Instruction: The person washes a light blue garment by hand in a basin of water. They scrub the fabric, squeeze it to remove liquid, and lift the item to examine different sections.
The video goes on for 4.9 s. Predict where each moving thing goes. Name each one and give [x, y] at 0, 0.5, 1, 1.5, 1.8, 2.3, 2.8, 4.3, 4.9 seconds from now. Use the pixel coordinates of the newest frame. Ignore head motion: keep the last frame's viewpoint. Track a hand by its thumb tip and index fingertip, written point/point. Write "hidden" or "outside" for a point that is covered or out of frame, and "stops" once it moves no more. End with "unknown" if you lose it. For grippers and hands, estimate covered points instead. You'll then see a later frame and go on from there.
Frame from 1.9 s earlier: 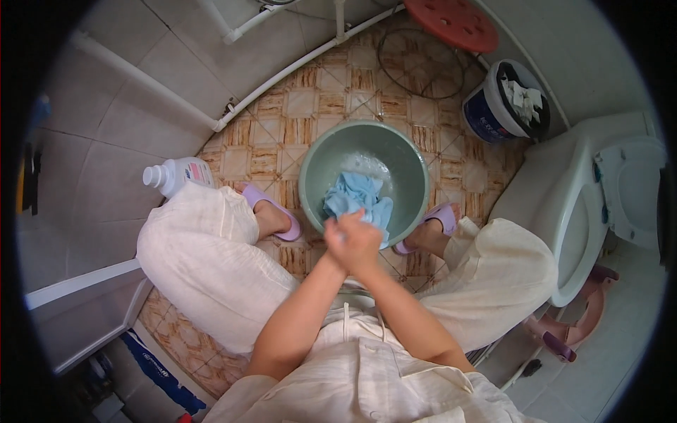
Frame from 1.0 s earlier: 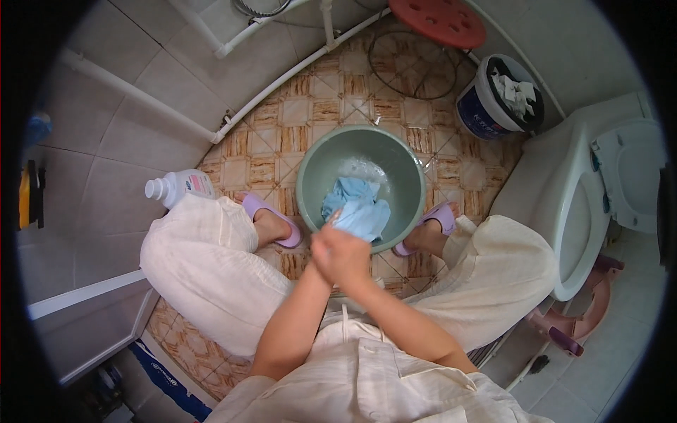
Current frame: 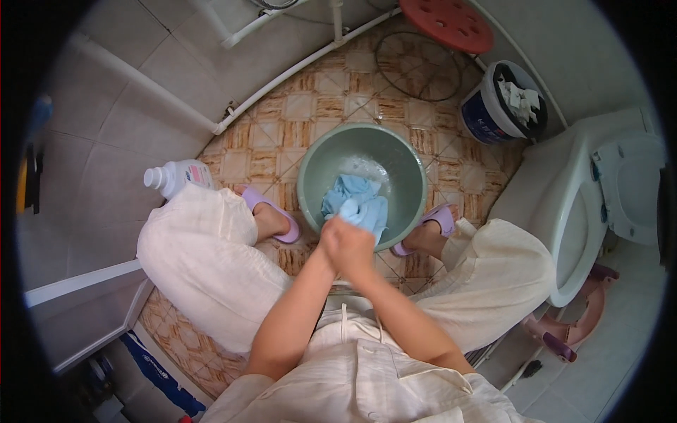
left hand: [350, 208]/[365, 206] [353, 209]/[364, 208] [352, 211]/[366, 205] [353, 208]/[368, 205] [353, 208]/[367, 205] [358, 207]/[370, 206] [357, 209]/[369, 209] [348, 205]/[362, 206] [339, 191]/[360, 190]
right hand: [335, 220]/[340, 226] [358, 206]/[361, 212] [355, 209]/[357, 213] [347, 216]/[350, 222] [346, 217]/[349, 218] [365, 200]/[369, 206] [344, 216]/[348, 221] [353, 208]/[357, 212] [389, 194]/[387, 200]

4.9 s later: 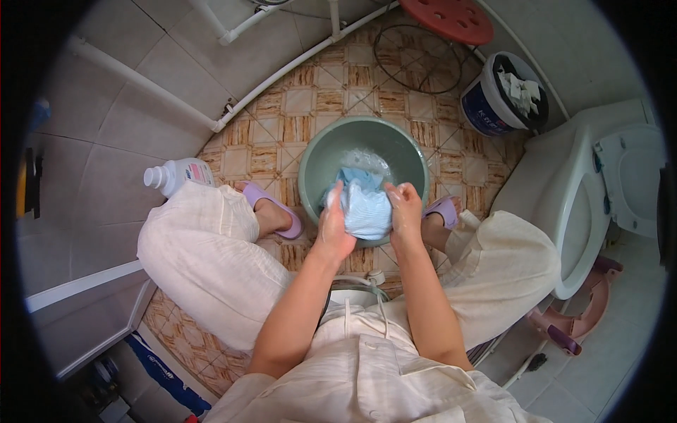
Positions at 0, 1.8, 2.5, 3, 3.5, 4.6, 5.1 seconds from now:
left hand: [340, 185]/[361, 183] [355, 203]/[372, 202] [358, 200]/[370, 198] [360, 199]/[373, 201] [355, 204]/[368, 202] [324, 179]/[340, 177] [336, 189]/[351, 184]
right hand: [391, 187]/[389, 193] [360, 193]/[369, 203] [362, 196]/[370, 206] [359, 197]/[366, 209] [344, 211]/[355, 216] [412, 177]/[399, 194] [368, 197]/[355, 204]

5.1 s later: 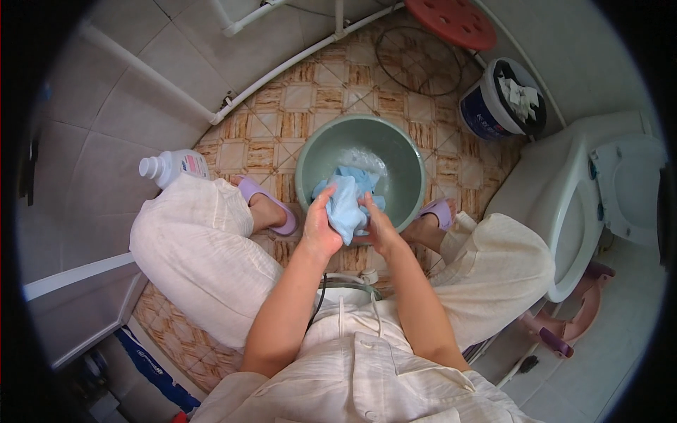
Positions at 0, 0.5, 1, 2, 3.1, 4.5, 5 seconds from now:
light blue garment: [347, 203] [361, 198] [349, 193] [347, 194] [365, 200] [353, 199] [357, 193]
left hand: [336, 186]/[350, 182] [338, 217]/[339, 195] [344, 205]/[360, 203] [331, 220]/[345, 211] [344, 192]/[344, 188] [353, 201]/[355, 193] [336, 188]/[346, 187]
right hand: [366, 195]/[352, 202] [410, 179]/[402, 175] [361, 190]/[370, 192] [326, 219]/[332, 217] [391, 176]/[373, 180] [381, 187]/[377, 179] [364, 194]/[372, 183]

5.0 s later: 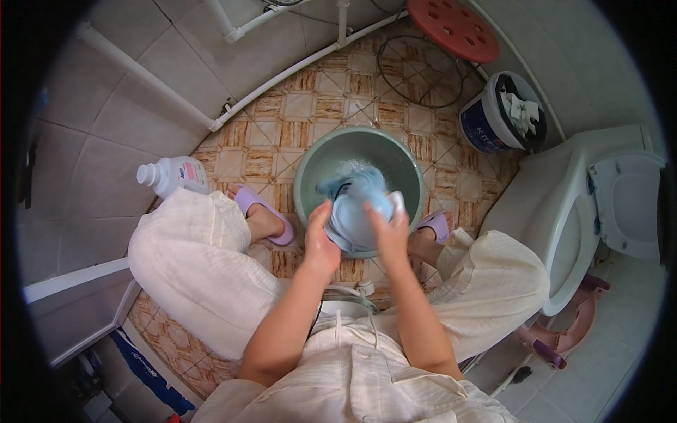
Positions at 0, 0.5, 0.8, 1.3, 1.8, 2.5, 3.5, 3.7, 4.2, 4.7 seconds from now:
light blue garment: [355, 208] [355, 193] [366, 196] [361, 207] [371, 202] [375, 200] [401, 180] [362, 193] [361, 206] [393, 178]
left hand: [334, 202]/[344, 201] [347, 218]/[349, 202] [368, 227]/[367, 205] [320, 197]/[318, 185] [320, 212]/[331, 195] [285, 188]/[309, 178] [332, 174]/[334, 150] [339, 184]/[343, 151] [334, 218]/[336, 172] [366, 195]/[366, 178]
right hand: [362, 210]/[371, 198] [350, 217]/[360, 212] [394, 187]/[391, 198] [418, 185]/[403, 180] [447, 186]/[438, 172] [466, 187]/[466, 171] [485, 178]/[474, 166] [417, 197]/[422, 193] [384, 199]/[387, 190] [461, 141]/[476, 132]

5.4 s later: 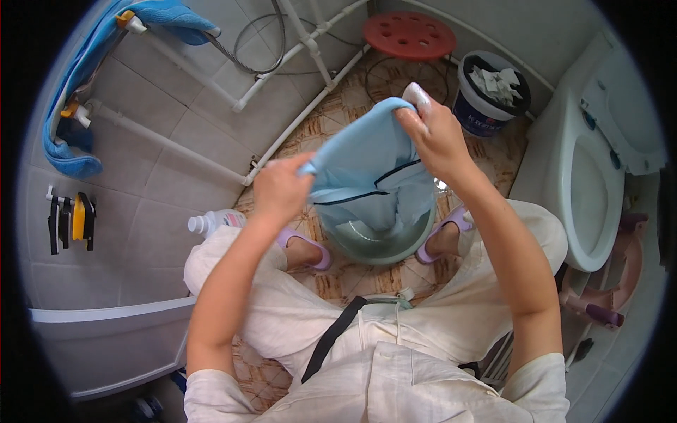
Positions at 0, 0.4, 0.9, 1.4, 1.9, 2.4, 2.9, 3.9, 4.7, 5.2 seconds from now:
light blue garment: [372, 169] [303, 147] [283, 156] [304, 149] [282, 168] [278, 131] [297, 68] [303, 88] [310, 89] [323, 81]
left hand: [313, 172]/[312, 147] [246, 92]/[286, 90] [154, 107]/[183, 90] [181, 125]/[200, 116] [198, 128]/[215, 121] [133, 115]/[157, 105] [116, 29]/[136, 37] [136, 49]/[137, 32] [105, 52]/[126, 53] [116, 65]/[144, 60]
right hand: [402, 110]/[410, 114] [371, 196]/[364, 172] [376, 175]/[380, 161] [418, 131]/[403, 133] [348, 193]/[351, 157] [357, 90]/[359, 89] outside [461, 2]/outside outside outside

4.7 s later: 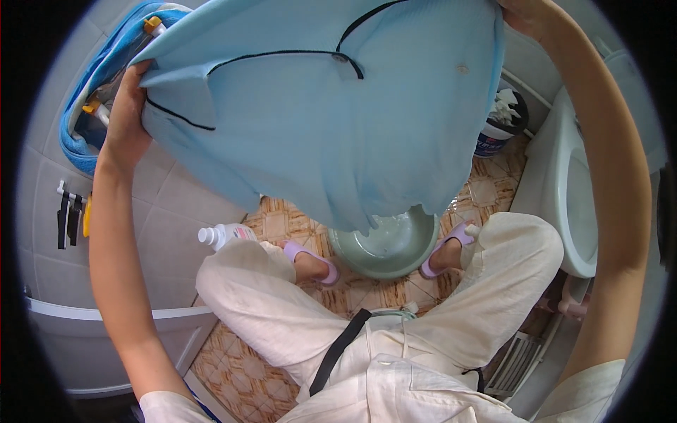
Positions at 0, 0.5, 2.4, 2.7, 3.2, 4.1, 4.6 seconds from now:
light blue garment: [333, 111] [345, 105] [362, 194] [348, 213] [356, 218] [361, 217] [391, 213]
left hand: [139, 52]/[153, 58] [148, 68]/[172, 68] [337, 187]/[350, 182] [322, 183]/[342, 178] [329, 196]/[345, 201] [331, 200]/[345, 207] [363, 216]/[358, 212]
right hand: outside outside [402, 152]/[376, 134] [381, 208]/[366, 202] [395, 192]/[376, 195] [401, 188]/[375, 197] [410, 189]/[380, 193]

